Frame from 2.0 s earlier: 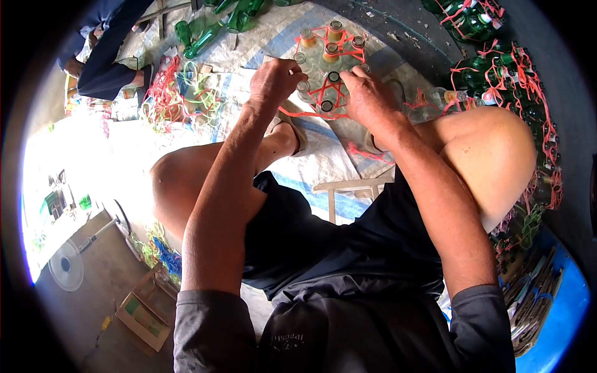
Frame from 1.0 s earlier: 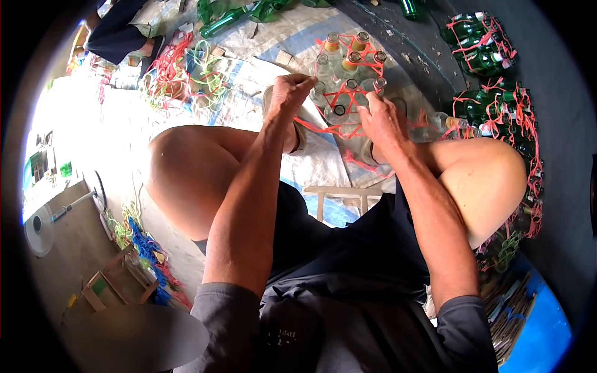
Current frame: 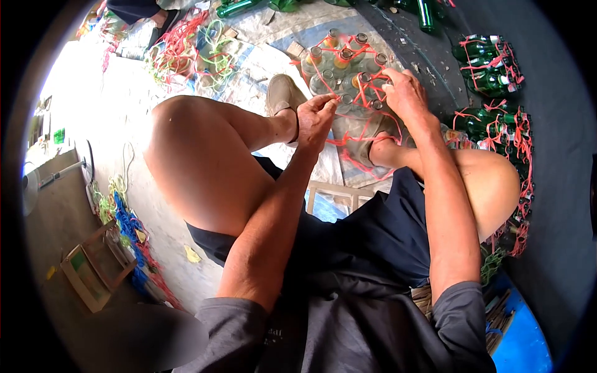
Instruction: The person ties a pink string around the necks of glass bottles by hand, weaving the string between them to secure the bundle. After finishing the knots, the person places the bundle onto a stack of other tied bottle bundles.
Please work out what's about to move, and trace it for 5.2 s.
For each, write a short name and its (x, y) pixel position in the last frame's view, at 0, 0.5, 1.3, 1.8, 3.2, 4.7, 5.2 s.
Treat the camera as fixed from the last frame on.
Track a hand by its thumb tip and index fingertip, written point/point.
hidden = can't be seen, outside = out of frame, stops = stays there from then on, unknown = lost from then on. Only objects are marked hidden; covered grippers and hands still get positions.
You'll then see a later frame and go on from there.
pink plastic string: (343, 140) (336, 101) (334, 94) (334, 93) (344, 88) (354, 84) (354, 85)
bundle of clear glass bottles: (349, 75) (326, 67) stops
left hand: (336, 100)/(336, 97) (334, 103)/(334, 103) (332, 93)/(327, 97) (335, 91)/(328, 97) (334, 92)/(325, 101) (341, 89)/(340, 94) (341, 88)/(338, 95)
right hand: (389, 84)/(386, 73) (352, 82)/(343, 81) (356, 92)/(336, 93) (350, 89)/(340, 88) (359, 82)/(366, 77) (376, 65)/(377, 68) (375, 64)/(373, 62)

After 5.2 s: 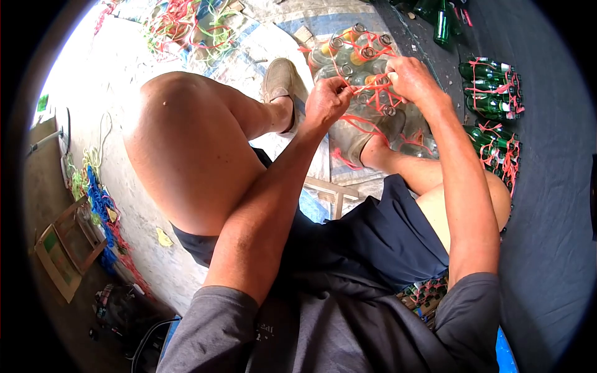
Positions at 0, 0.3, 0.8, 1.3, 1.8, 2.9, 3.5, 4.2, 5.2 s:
pink plastic string: (368, 87) (367, 87) (364, 88) (358, 85) (353, 119) (355, 108) (355, 107) (350, 102) (344, 109)
bundle of clear glass bottles: (358, 67) (358, 67) (358, 67) (379, 76) (393, 86) (394, 86) (391, 83) (381, 78) (374, 75)
left hand: (353, 88)/(348, 94) (353, 90)/(351, 92) (345, 87)/(343, 89) (341, 81)/(338, 83) (343, 81)/(340, 63) (345, 74)/(345, 69) (348, 66)/(351, 63) (354, 67)/(349, 59) (354, 61)/(344, 58)
right hand: (394, 71)/(392, 68) (395, 75)/(388, 72) (392, 80)/(393, 82) (395, 88)/(399, 90) (383, 108)/(390, 105) (379, 112)/(386, 109) (377, 110)/(385, 106) (378, 111)/(386, 100) (382, 111)/(389, 102)

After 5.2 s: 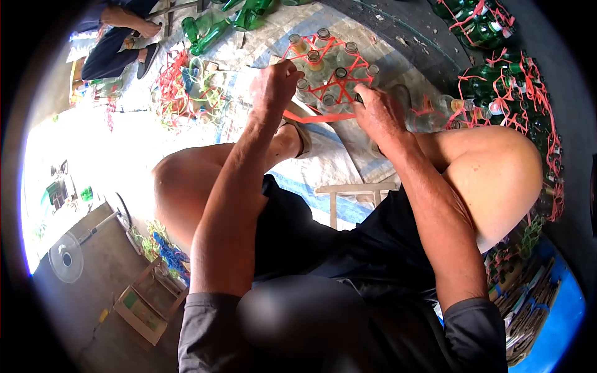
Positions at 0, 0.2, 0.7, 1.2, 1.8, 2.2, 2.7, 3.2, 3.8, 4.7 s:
pink plastic string: (319, 118) (318, 125) (318, 143) (335, 155) (333, 150) (331, 149) (327, 145) (319, 136) (295, 98) (302, 89)
bundle of clear glass bottles: (330, 73) (329, 74) (326, 72) (321, 73) (318, 72) (299, 74) stops
left hand: (302, 73)/(294, 75) (294, 78)/(288, 78) (291, 85)/(294, 93) (302, 101)/(307, 101) (303, 103)/(307, 103) (302, 106)/(304, 104) (301, 108)/(302, 109) (298, 99)/(300, 110) (294, 95)/(298, 105) (297, 96)/(301, 101)
right hand: (354, 102)/(358, 89) (354, 102)/(356, 90) (353, 103)/(356, 94) (364, 77)/(360, 68) (363, 70)/(359, 57) (314, 77)/(299, 76) (301, 90)/(295, 90) (300, 98)/(298, 102) (308, 89)/(300, 90) (310, 73)/(308, 63)

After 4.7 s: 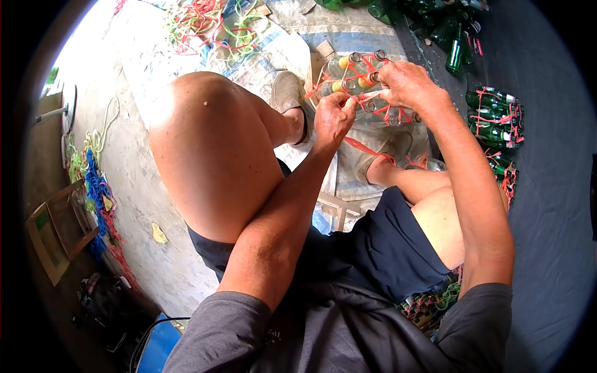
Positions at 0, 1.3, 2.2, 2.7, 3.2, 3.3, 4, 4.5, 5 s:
pink plastic string: (367, 96) (365, 91) (358, 98) (357, 101) (348, 153) (349, 154) (349, 166) (342, 174) (344, 170)
bundle of clear glass bottles: (364, 86) (364, 86) (364, 86) (381, 85) (381, 89) (379, 88) (378, 92) (377, 97) (380, 90)
left hand: (357, 98)/(351, 103) (356, 99)/(356, 101) (350, 99)/(348, 102) (349, 99)/(346, 100) (353, 102)/(341, 88) (357, 104)/(346, 86) (357, 114)/(350, 104) (358, 118)/(351, 112) (352, 115)/(351, 120)
right hand: (388, 91)/(391, 83) (381, 66)/(381, 65) (372, 92)/(378, 92) (366, 106)/(374, 105) (391, 123)/(403, 116) (389, 125)/(400, 119) (397, 126)/(405, 118) (411, 130)/(409, 129) (365, 133)/(355, 142)

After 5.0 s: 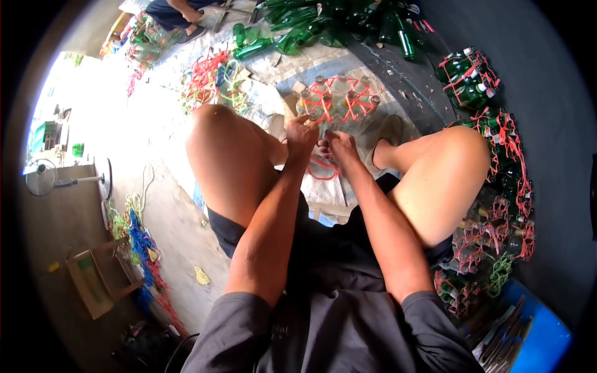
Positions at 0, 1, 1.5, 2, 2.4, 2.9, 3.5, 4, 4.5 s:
pink plastic string: (322, 164) (319, 145) (328, 166) (327, 159) (336, 157) (344, 152) (331, 121) (325, 113) (328, 115)
left hand: (312, 121)/(314, 125) (313, 137)/(313, 134) (307, 127)/(309, 114) (317, 121)/(320, 118) (320, 115)/(320, 117) (319, 112)/(320, 114) stops
right hand: (325, 129)/(321, 139) (317, 124)/(313, 129) (322, 125)/(323, 130) (322, 116)/(324, 122) (322, 114)/(321, 123) (328, 108)/(326, 117) (321, 101)/(320, 108) (330, 103)/(335, 104) (330, 105)/(335, 105)

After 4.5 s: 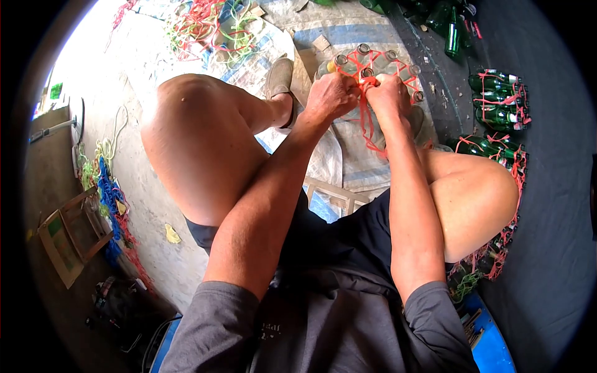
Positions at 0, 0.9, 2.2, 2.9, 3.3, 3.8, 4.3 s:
pink plastic string: (365, 98) (363, 96) (361, 95) (360, 88) (361, 87) (361, 86) (358, 109)
right hand: (371, 87)/(374, 87) (367, 90)/(370, 84) (372, 90)/(371, 82) (361, 91)/(365, 88) (362, 92)/(364, 89) (362, 90)/(364, 84) (360, 87)/(361, 81)

